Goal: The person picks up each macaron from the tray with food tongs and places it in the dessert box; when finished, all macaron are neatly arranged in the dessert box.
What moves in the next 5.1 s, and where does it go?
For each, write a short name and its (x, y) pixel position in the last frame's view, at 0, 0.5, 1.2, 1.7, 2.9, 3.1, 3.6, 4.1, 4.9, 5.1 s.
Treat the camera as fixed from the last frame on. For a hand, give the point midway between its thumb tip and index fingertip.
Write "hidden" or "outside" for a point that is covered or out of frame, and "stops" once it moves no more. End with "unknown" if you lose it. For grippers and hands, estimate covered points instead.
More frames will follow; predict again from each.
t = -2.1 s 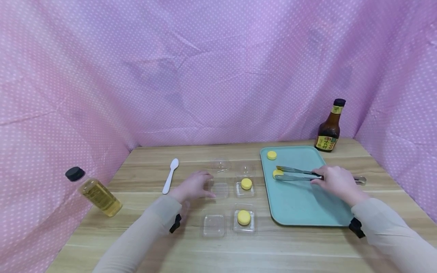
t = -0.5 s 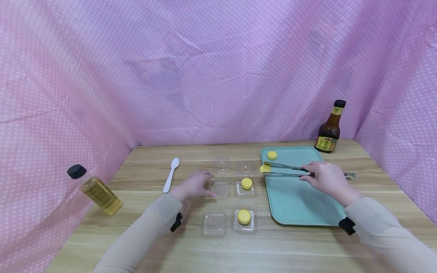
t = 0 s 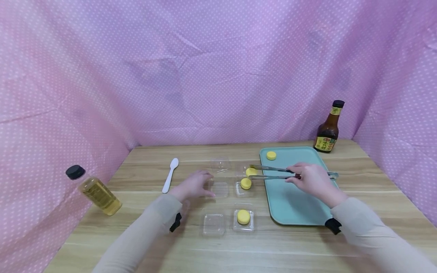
metal food tongs: (292, 174) (276, 176) (264, 182) (260, 182) (255, 179) (254, 178) (254, 178) (259, 179) (267, 179) (270, 179)
yellow macaron: (251, 173) (237, 176) (228, 186) (224, 184) (221, 184) (220, 184) (220, 188) stops
right hand: (287, 176) (272, 179) (260, 185) (256, 184) (251, 182) (250, 181) (249, 182) (253, 183) (263, 182) (266, 182)

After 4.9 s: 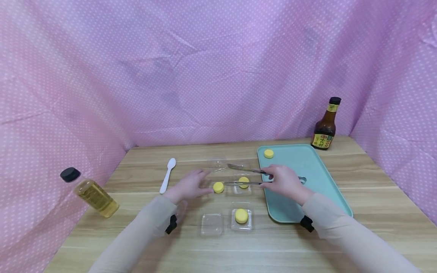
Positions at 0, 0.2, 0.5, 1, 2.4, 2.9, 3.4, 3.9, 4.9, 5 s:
metal food tongs: (264, 177) (267, 178) (272, 179) (278, 180) (288, 180) (293, 168) (299, 163) stops
left hand: (210, 182) (208, 181) (206, 186) (206, 206) (206, 223) stops
right hand: (260, 180) (263, 181) (268, 182) (274, 182) (284, 181) (289, 169) (295, 164) stops

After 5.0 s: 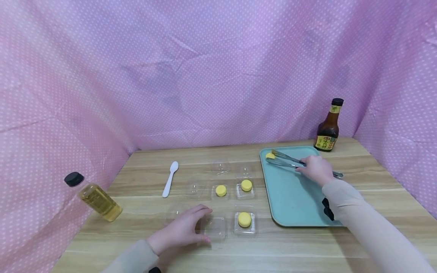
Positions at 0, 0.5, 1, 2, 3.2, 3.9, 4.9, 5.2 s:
metal food tongs: (302, 165) (302, 164) (302, 164) (301, 165) (302, 166) (309, 169) (304, 174) (297, 181)
yellow macaron: (270, 156) (270, 157) (270, 156) (265, 158) (268, 159) (272, 162) (259, 170) (252, 178)
right hand: (298, 166) (299, 165) (299, 166) (298, 165) (297, 166) (305, 169) (298, 177) (291, 183)

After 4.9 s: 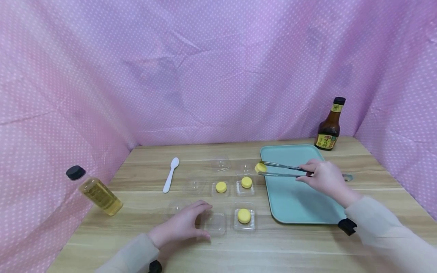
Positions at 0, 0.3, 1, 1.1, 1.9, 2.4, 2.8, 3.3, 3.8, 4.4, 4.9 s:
metal food tongs: (305, 172) (298, 179) (280, 193) (278, 195) (268, 208) (266, 212) (264, 213) (262, 213) (262, 214) (262, 215) (259, 214)
yellow macaron: (260, 168) (253, 175) (235, 196) (233, 199) (223, 218) (222, 224) (222, 227) (220, 227) (221, 228) (221, 228) (219, 226)
right hand: (299, 175) (291, 181) (274, 196) (272, 198) (262, 211) (259, 216) (258, 219) (258, 217) (257, 219) (256, 221) (252, 217)

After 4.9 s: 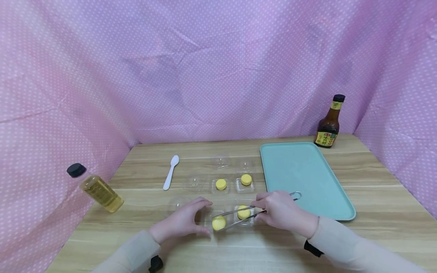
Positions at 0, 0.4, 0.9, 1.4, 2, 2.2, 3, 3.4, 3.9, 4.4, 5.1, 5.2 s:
metal food tongs: (258, 211) (255, 211) (259, 209) (256, 205) (254, 206) (256, 204) (262, 203) (277, 201) (301, 189) (333, 184) (356, 183) (359, 184)
yellow macaron: (218, 223) (215, 224) (217, 220) (215, 215) (216, 215) (218, 214) (215, 219) stops
right hand: (252, 214) (248, 215) (252, 213) (249, 210) (248, 210) (250, 209) (256, 206) (268, 200) (296, 187) (328, 180) (354, 176) (358, 176)

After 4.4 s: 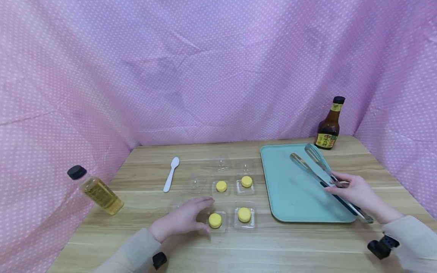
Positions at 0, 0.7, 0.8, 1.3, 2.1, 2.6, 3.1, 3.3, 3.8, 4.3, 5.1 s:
metal food tongs: (333, 186) (356, 184) (359, 186) (359, 186) (360, 187) stops
left hand: (210, 218) (198, 211) (194, 210) (184, 210) (176, 208) (174, 209) (174, 210) (176, 212) stops
right hand: (328, 182) (354, 178) stops

